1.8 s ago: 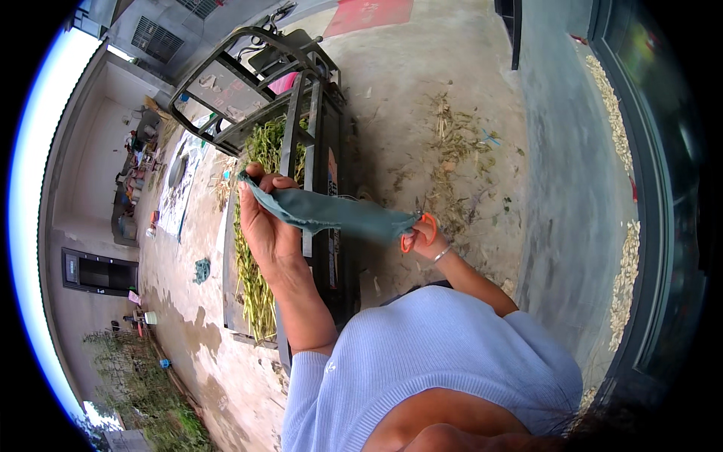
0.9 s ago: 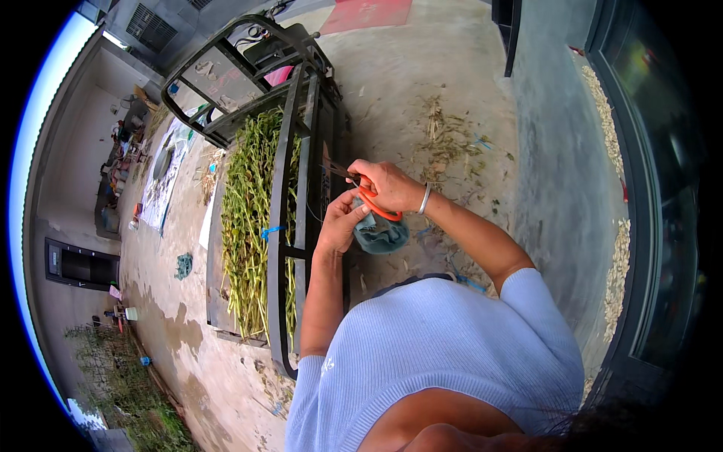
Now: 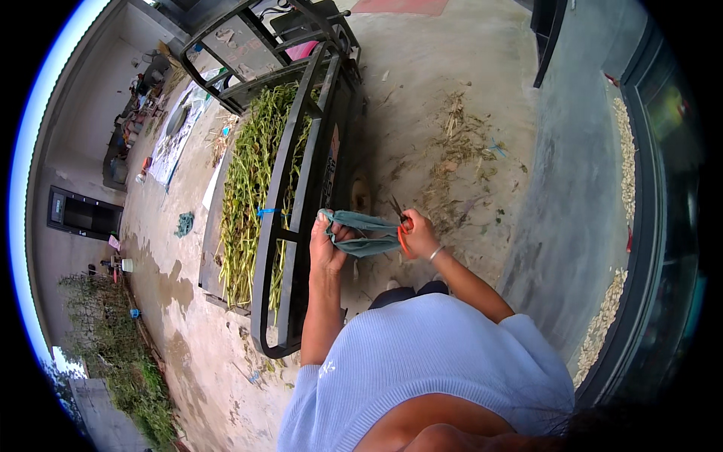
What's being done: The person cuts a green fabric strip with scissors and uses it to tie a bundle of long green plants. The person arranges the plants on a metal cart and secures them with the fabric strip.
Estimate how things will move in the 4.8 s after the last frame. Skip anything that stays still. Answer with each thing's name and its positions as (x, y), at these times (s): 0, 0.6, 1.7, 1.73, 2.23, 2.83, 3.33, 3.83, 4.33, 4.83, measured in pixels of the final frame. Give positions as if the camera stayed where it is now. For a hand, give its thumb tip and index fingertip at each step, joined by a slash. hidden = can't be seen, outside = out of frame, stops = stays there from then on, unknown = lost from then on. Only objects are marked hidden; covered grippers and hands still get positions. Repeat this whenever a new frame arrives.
orange-handled scissors: (402, 228) (379, 280) (224, 416) (221, 414) (198, 394) (184, 396) (180, 388) (190, 381) stops
green fabric strip: (364, 229) (333, 296) (248, 419) (245, 417) (222, 402) (198, 393) (191, 384) (186, 377) (190, 374) (191, 374)
left hand: (322, 213)/(333, 215) (279, 305)/(290, 307) (229, 420)/(230, 409) (228, 417)/(229, 408) (217, 406)/(217, 404) (210, 400)/(214, 394) (193, 386)/(193, 383) (188, 378)/(187, 378) stops
right hand: (397, 231)/(403, 213) (379, 275)/(378, 257) (241, 413)/(234, 406) (238, 411)/(232, 404) (214, 393)/(210, 387) (197, 392)/(192, 387) (192, 383)/(187, 379) (203, 385)/(202, 374) stops

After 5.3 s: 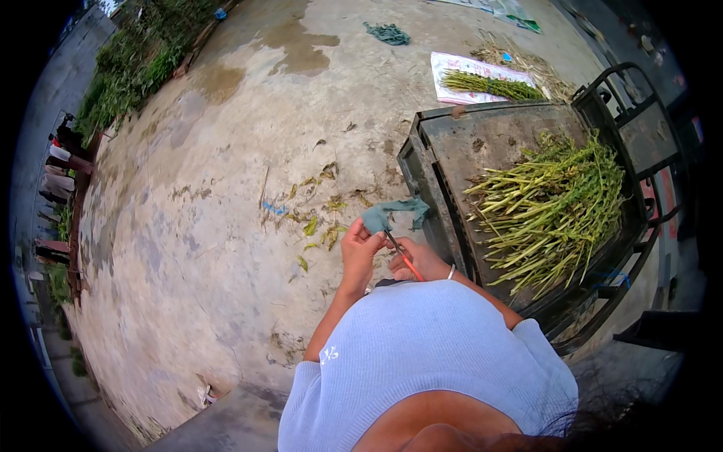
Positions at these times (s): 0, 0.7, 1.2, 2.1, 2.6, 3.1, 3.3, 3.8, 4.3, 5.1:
orange-handled scissors: (402, 257) (406, 204) (465, 177) (468, 168) stops
green fabric strip: (386, 214) (381, 168) (403, 108) (416, 81) (361, 102) (371, 101) (371, 91) (420, 93) (443, 35) (460, 58)
left hand: (383, 233)/(377, 216) (382, 175)/(376, 161) (400, 114)/(391, 106) (380, 94)/(382, 97) (259, 143)/(265, 147) (245, 112)/(249, 114) (192, 126)/(196, 128) (138, 192)/(141, 193) (293, 157)/(273, 146) (355, 102)/(353, 105)
right hand: (392, 275)/(392, 248) (396, 216)/(399, 195) (466, 179)/(470, 171) (385, 95)/(393, 98) (424, 71)/(426, 83) (416, 101)/(429, 100) (480, 100)/(489, 101) (559, 81)/(558, 85) outside (572, 28)/(571, 29)

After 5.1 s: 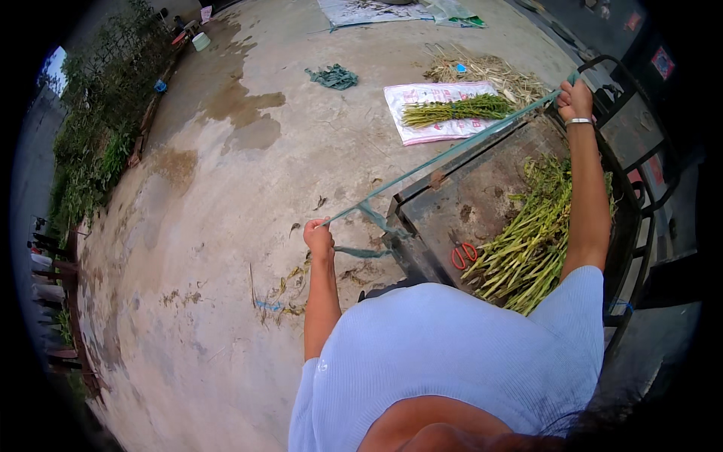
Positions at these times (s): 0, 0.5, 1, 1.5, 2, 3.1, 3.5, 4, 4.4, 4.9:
green fabric strip: (441, 159) (602, 139) (504, 217) (542, 242) (513, 218) (479, 219) (475, 212) (479, 199) (465, 202) (462, 198)
narrow green fabric strip: hidden (244, 312) (288, 270) (371, 197) (488, 172) hidden hidden hidden hidden hidden
left hand: (321, 225)/(321, 230) (188, 320)/(190, 328) (257, 259)/(260, 260) (347, 159)/(357, 166) (483, 177)/(488, 185) (435, 240)/(436, 229) (414, 231)/(412, 224) (445, 206)/(455, 206) (467, 186)/(470, 191) (463, 187)/(465, 194)
right hand: (575, 76)/(576, 80) (607, 134)/(606, 136) (486, 197)/(490, 207) (535, 261)/(530, 264) (494, 238)/(499, 237) (501, 222)/(492, 224) (502, 217)/(496, 216) (485, 210)/(482, 201) (473, 205)/(472, 205) (468, 202)/(473, 193)

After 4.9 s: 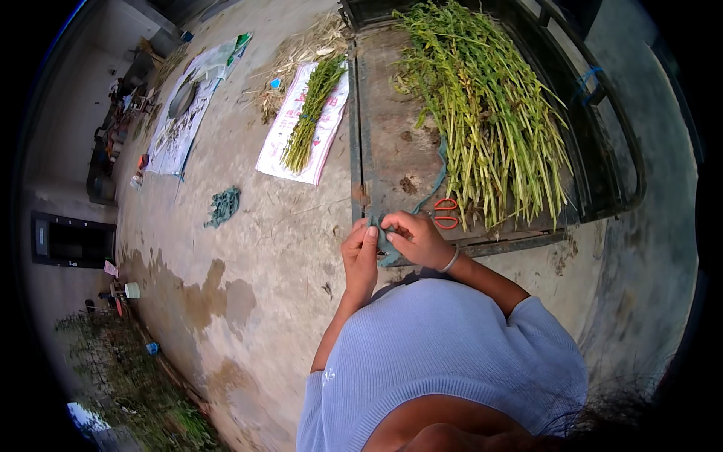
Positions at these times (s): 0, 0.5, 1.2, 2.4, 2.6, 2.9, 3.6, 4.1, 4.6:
green fabric strip: (385, 240) (380, 235) (385, 239) (356, 246) (327, 249) (337, 243) (343, 227) (329, 209) (331, 156)
left hand: (376, 231)/(385, 230) (372, 233)/(378, 228) (387, 245)/(383, 250) (314, 225)/(324, 224) (220, 246)/(221, 242) (221, 284)/(219, 285) (277, 309)/(284, 311) (345, 224)/(339, 204) (291, 142)/(327, 150)
right hand: (393, 237)/(388, 227) (392, 234)/(390, 219) (393, 231)/(397, 229) (376, 267)/(373, 254) (405, 241)/(406, 243) (414, 201)/(421, 211) (392, 148)/(401, 162) (337, 187)/(347, 199) (379, 177)/(368, 176)

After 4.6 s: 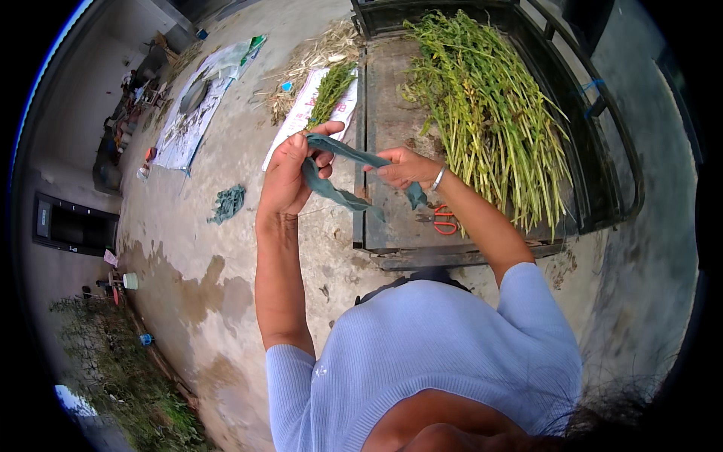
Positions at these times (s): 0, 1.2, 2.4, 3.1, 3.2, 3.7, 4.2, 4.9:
orange-handled scissors: (441, 220) (441, 220) (439, 222) (441, 228) (435, 225) (353, 257) (354, 262) (364, 257)
green fabric strip: (334, 148) (326, 165) (297, 232) (307, 246) (316, 246) (326, 226) (341, 231) (351, 235)
left hand: (299, 129)/(330, 139) (274, 135)/(284, 131) (223, 254)/(235, 248) (267, 233)/(278, 231) (274, 226)/(287, 230) (306, 216)/(326, 222) (316, 227)/(331, 225) (343, 235)/(346, 244)
right hand: (379, 173)/(369, 172) (376, 195)/(377, 206) (446, 223)/(446, 214) (434, 239)/(435, 232) (427, 239)/(424, 229) (355, 284)/(338, 247) (359, 285)/(342, 260) (376, 276)/(353, 254)

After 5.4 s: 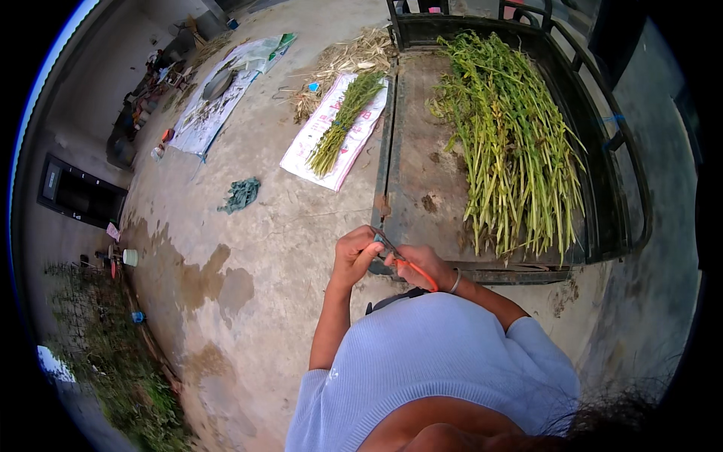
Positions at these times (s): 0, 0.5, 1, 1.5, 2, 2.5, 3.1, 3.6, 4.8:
orange-handled scissors: (404, 261) (419, 263) (460, 233) (499, 266) (578, 258) (580, 238) stops
green fabric strip: (381, 242) (376, 216) (375, 267) (390, 255) (408, 231) (467, 212) (480, 205) (476, 206) (625, 191)
left hand: (382, 244)/(379, 249) (403, 255)/(389, 259) (329, 243)/(337, 256) (341, 240)/(346, 244) (376, 208)/(383, 206) (448, 202)/(457, 201) (460, 193)/(458, 194) (461, 202)/(455, 199) (307, 223)/(313, 220)
right hand: (396, 272)/(391, 265) (439, 293)/(402, 262) (447, 248)/(450, 237) (493, 272)/(503, 262) (577, 259)/(587, 252) (502, 219)/(511, 198) (496, 213)/(490, 212) (484, 218)/(483, 205) (655, 168)/(658, 167)

